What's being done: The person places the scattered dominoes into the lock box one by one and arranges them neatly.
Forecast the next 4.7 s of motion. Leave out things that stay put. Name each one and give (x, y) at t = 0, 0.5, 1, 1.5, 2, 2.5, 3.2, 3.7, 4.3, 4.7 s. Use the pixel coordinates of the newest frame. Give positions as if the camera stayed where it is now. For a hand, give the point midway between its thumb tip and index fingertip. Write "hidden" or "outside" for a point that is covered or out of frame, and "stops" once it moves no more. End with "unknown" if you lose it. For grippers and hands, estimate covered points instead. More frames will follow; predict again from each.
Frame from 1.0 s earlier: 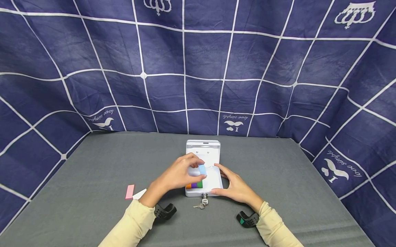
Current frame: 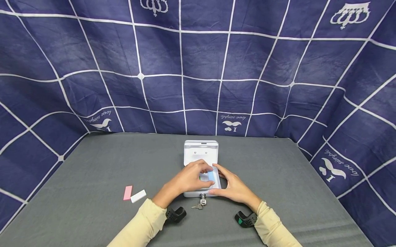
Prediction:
left hand: (211, 179) (213, 182) (214, 184) (215, 184) (214, 184) (215, 185) (214, 182) (212, 179) (198, 172) (188, 168)

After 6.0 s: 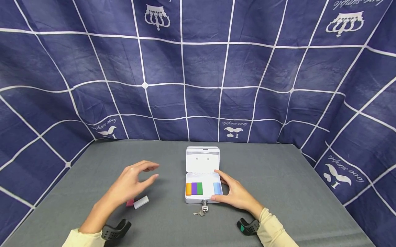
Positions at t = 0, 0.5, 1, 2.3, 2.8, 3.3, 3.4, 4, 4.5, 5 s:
pink domino: (130, 202) (130, 202) (130, 202) (130, 202) (130, 202) (131, 197) (130, 196) (131, 195) (131, 193) (131, 191)
left hand: (154, 174) (140, 178) (134, 182) (128, 194) (127, 198) (127, 199) (127, 200) (127, 198) stops

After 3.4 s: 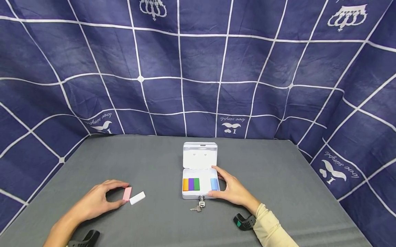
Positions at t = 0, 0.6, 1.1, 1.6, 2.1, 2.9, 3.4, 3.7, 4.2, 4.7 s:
pink domino: (127, 193) (127, 193) (127, 191) (128, 189) (127, 189) (129, 186) (128, 183) (131, 180) (138, 174) (146, 169)
left hand: (123, 197) (123, 195) (124, 194) (124, 193) (124, 192) (125, 190) (125, 186) (127, 183) (133, 177) (143, 171)

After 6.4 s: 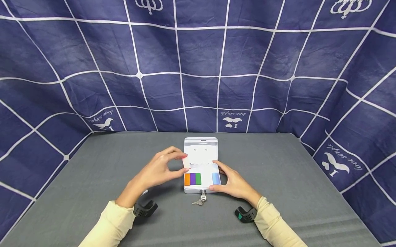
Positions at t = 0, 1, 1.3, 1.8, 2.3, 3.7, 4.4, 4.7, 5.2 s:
pink domino: (186, 163) (202, 170) (205, 171) (208, 175) (208, 176) stops
left hand: (184, 166) (200, 173) (203, 174) (206, 177) stops

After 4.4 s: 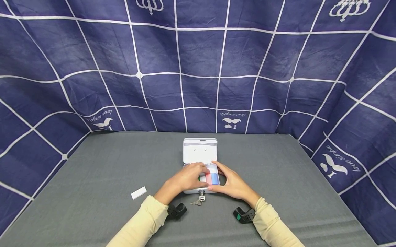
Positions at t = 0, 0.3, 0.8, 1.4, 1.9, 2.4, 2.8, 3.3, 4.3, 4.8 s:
left hand: (207, 182) (206, 181) (207, 179) (206, 176) (201, 173) (184, 170) (178, 169) (167, 172) (150, 180) (143, 187)

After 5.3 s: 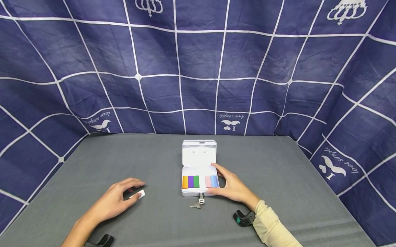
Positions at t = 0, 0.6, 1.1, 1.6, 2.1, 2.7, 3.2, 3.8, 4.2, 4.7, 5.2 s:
left hand: (139, 192) (130, 196) (135, 197) (141, 197) (144, 196) (138, 197) (142, 197) stops

